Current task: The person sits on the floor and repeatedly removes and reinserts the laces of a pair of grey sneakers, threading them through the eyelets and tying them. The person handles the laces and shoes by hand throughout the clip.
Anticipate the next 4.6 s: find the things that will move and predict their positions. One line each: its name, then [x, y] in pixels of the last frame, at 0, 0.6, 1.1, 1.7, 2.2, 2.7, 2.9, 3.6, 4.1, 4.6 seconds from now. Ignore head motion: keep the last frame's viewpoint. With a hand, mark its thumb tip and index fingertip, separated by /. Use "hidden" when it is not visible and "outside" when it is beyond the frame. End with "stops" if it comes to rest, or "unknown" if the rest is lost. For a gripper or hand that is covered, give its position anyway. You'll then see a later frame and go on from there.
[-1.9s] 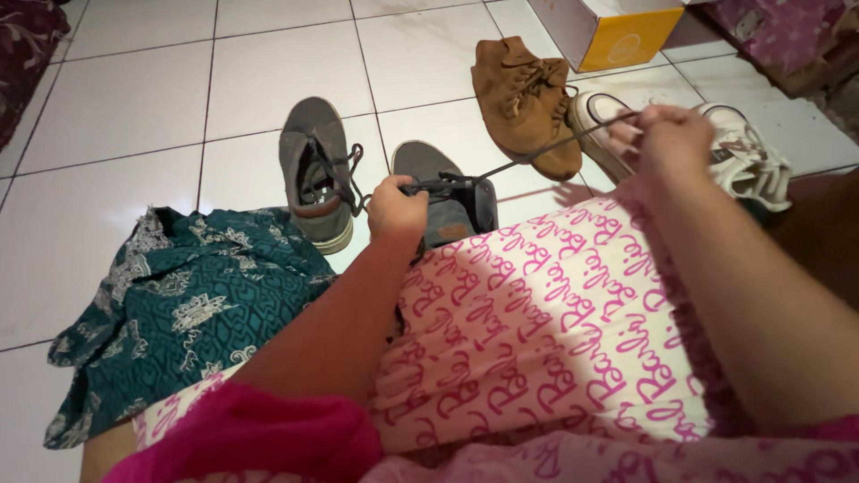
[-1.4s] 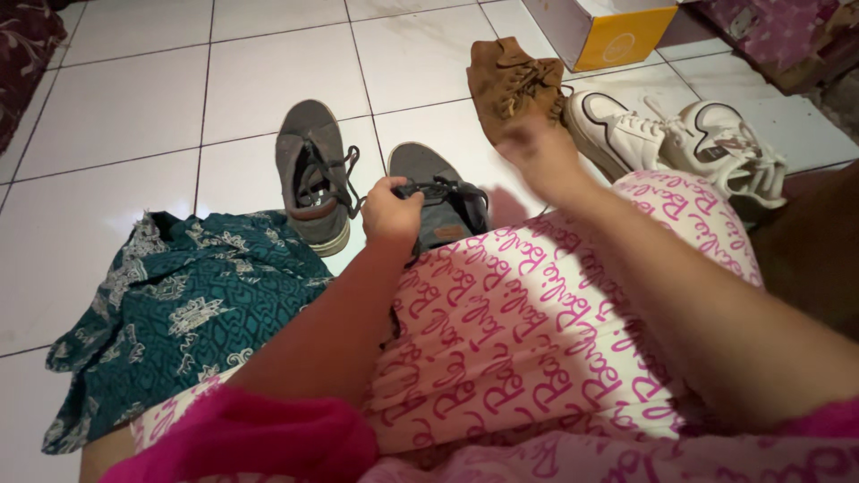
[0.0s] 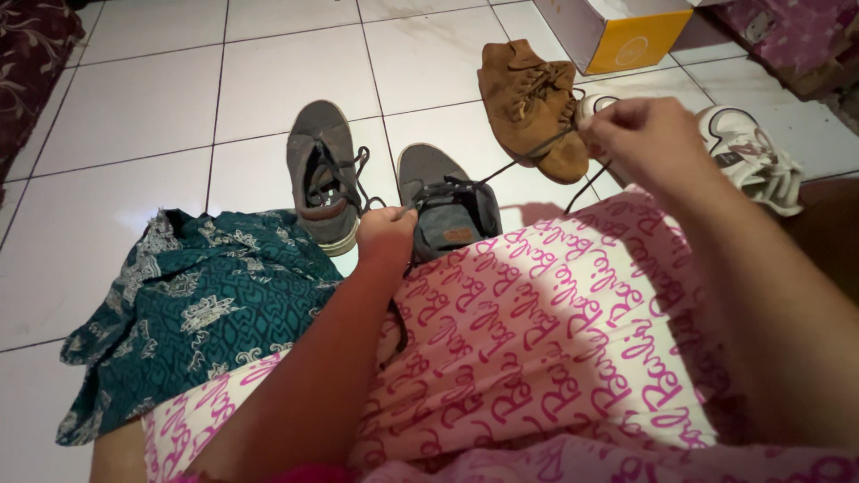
dark grey shoelace: [490, 178] [454, 195] [456, 198] [463, 192] [460, 198] [459, 194] [461, 191] [478, 189] [529, 154] [533, 171]
left hand: [415, 212]/[412, 213] [419, 229]/[410, 226] [432, 206]/[436, 228] [505, 221]/[500, 231] [466, 192]/[477, 198] [459, 195]/[470, 197] [456, 196]/[466, 197] [429, 206]/[439, 207] [454, 214]/[452, 213] [417, 221]/[406, 213]
right hand: [585, 129]/[587, 137] [486, 194]/[500, 177] [468, 204]/[486, 199] [504, 185]/[498, 198] [495, 187]/[491, 202] [493, 187]/[493, 208] [494, 184]/[492, 205] [540, 162]/[529, 183] [747, 24]/[720, 36] [637, 29]/[635, 25]

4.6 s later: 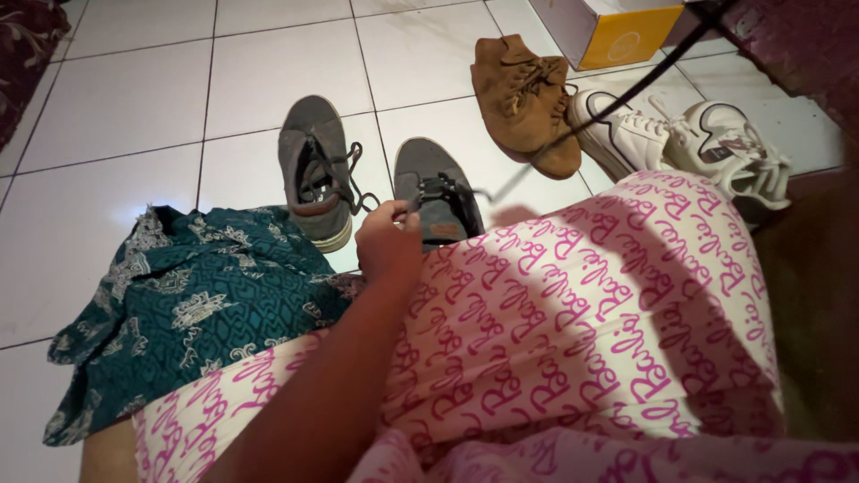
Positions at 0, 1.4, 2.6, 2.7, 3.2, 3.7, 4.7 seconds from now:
grey sneaker: [438, 192] [429, 188] [427, 188] [427, 189] [418, 189] [426, 187] [434, 184]
dark grey shoelace: [530, 164] [426, 196] [421, 200] [421, 201] [414, 203] [426, 196] [434, 191]
left hand: [414, 214]/[403, 207] [406, 213]/[413, 204] [406, 210]/[409, 203] [407, 209]/[410, 203] [400, 204]/[403, 203] [388, 203]/[394, 208] [420, 190]/[407, 193]
right hand: [634, 19]/[632, 16] [430, 208]/[432, 203] [427, 208]/[430, 206] [427, 207]/[429, 204] [417, 209]/[422, 193] [406, 224]/[429, 230] [421, 224]/[429, 218]

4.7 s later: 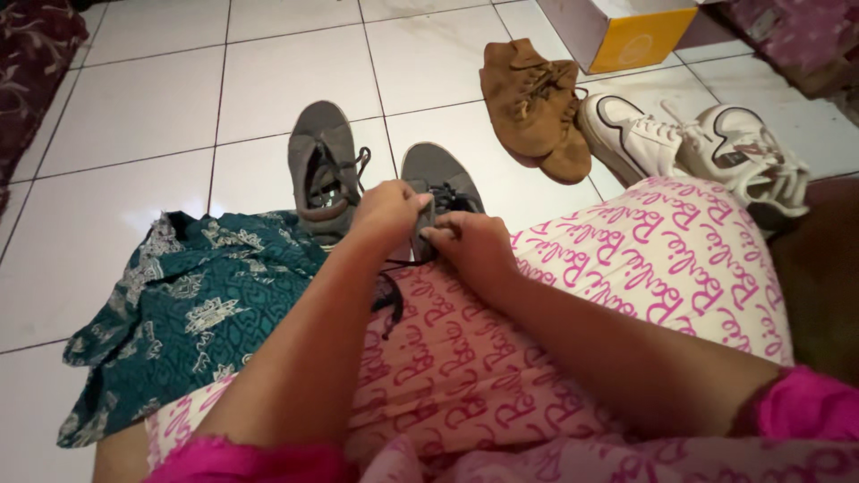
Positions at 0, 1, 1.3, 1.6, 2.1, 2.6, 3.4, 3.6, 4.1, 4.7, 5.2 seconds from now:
grey sneaker: [442, 192] [439, 193] [435, 194] [450, 199] [458, 204] [450, 218] [452, 194] [452, 191] [442, 180] [454, 195] [449, 200]
dark grey shoelace: [442, 199] [394, 211] [439, 199] [467, 165] [502, 151] [450, 195] [471, 206] [472, 205] [473, 204] [486, 194] [505, 185]
left hand: [428, 197]/[414, 201] [245, 197]/[223, 195] [435, 208]/[432, 185] [448, 199]/[441, 194] [453, 185]/[445, 161] [473, 136]/[472, 168] [459, 196]/[456, 198] [462, 200]/[456, 199] [464, 199]/[455, 199] [464, 213]/[456, 203] [429, 201]/[439, 195]
right hand: [429, 232]/[436, 226] [425, 244]/[442, 229] [455, 184]/[451, 188] [516, 93]/[498, 107] [635, 54]/[628, 63] [470, 166]/[477, 155] [480, 207]/[476, 212] [481, 207]/[476, 213] [481, 197]/[474, 204] [532, 172]/[522, 181] [657, 129]/[639, 133]

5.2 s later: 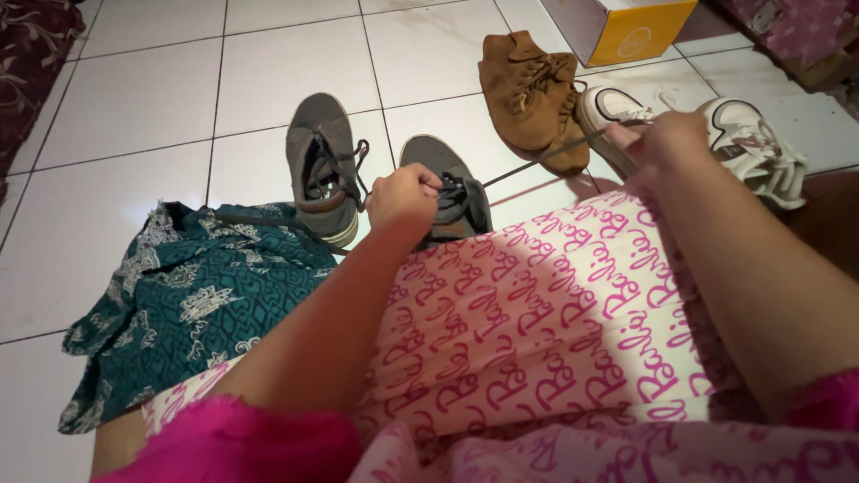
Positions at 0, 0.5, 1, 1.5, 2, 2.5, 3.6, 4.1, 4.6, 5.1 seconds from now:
dark grey shoelace: [503, 177] [497, 178] [449, 196] [455, 185] [448, 191] [446, 195] [478, 122] [466, 122] [464, 144] [470, 143]
left hand: [426, 192]/[436, 186] [434, 203]/[447, 192] [448, 202]/[452, 198] [424, 198]/[437, 196] [393, 193]/[409, 210] [399, 203]/[398, 209] [499, 87]/[502, 81] [466, 96]/[469, 99] [449, 125]/[455, 114] [462, 120]/[463, 116]
right hand: [656, 121]/[638, 125] [686, 114]/[701, 109] [477, 203]/[470, 198] [482, 174]/[494, 196] [494, 179]/[501, 194] [495, 176]/[503, 193] outside [490, 107]/[504, 123] [493, 129]/[479, 158] [475, 83]/[471, 98]

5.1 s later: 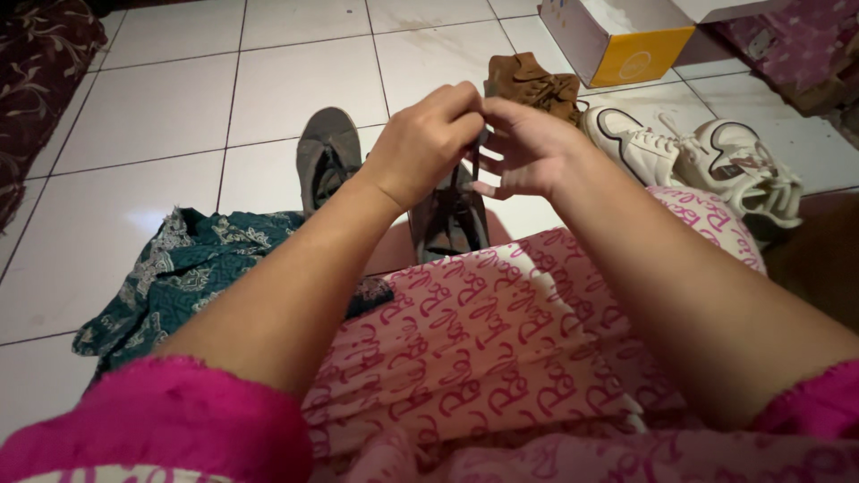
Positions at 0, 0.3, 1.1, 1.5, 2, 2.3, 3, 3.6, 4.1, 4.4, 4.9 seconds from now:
dark grey shoelace: [474, 154] [463, 144] [454, 201] [451, 207] [451, 211] [451, 199] [447, 166] [450, 192] [446, 193] [444, 191] [450, 188]
left hand: [467, 132]/[468, 129] [426, 148]/[425, 140] [346, 196]/[343, 195] [395, 211]/[349, 188] [428, 217]/[423, 217] [416, 157]/[427, 177] [438, 152]/[442, 149] [463, 159]/[452, 173] [451, 159]/[461, 166] [444, 158]/[452, 164] [451, 186]/[437, 180]
right hand: [479, 98]/[475, 112] [522, 113]/[503, 121] [582, 172]/[580, 172] [507, 182]/[515, 160] [484, 210]/[489, 227] [508, 167]/[489, 176] [463, 150]/[452, 142] [466, 172]/[462, 158] [471, 157]/[468, 157] [456, 171]/[458, 165] [462, 192]/[464, 172]

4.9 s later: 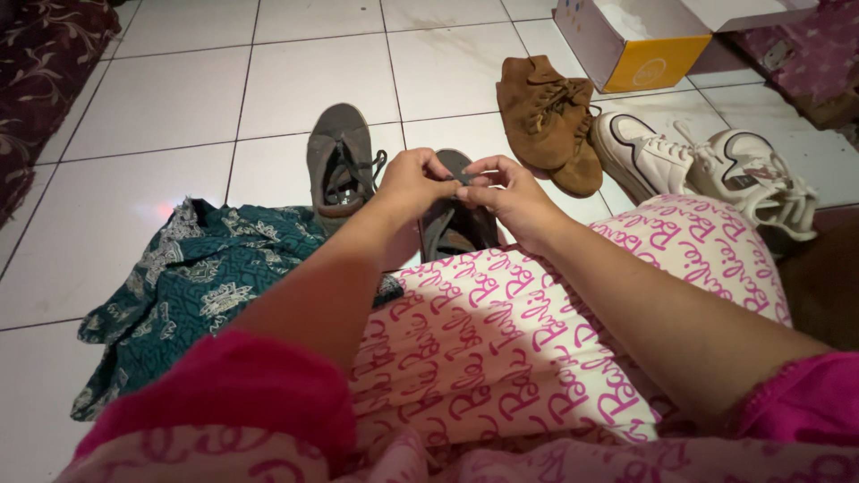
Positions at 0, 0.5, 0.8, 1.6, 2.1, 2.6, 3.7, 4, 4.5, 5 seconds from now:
grey sneaker: [458, 215] [458, 215] [458, 215] [458, 215] [458, 215] [452, 197] [433, 142] [448, 125] [476, 104] [486, 112]
grey sneaker: [341, 168] [341, 168] [341, 168] [341, 168] [341, 168] [341, 168] [342, 139] [347, 144] [398, 139] [443, 184]
dark grey shoelace: [456, 188] [463, 187] [464, 180] [455, 196] [454, 206] [441, 128] stops
left hand: [456, 187]/[443, 180] [457, 186]/[449, 177] [457, 183]/[449, 171] [409, 187]/[406, 194] [398, 203]/[397, 204] [456, 244]/[419, 236] [385, 199]/[359, 186] [380, 207]/[366, 201] [427, 216]/[419, 212] [476, 262]/[464, 257]
right hand: [468, 192]/[470, 173] [477, 162]/[461, 179] [467, 155]/[460, 162] [511, 182]/[502, 186] [511, 202]/[502, 205] [462, 237]/[474, 206] [428, 224]/[471, 168] [439, 200]/[482, 158] [462, 172]/[504, 133] [478, 184]/[496, 172]

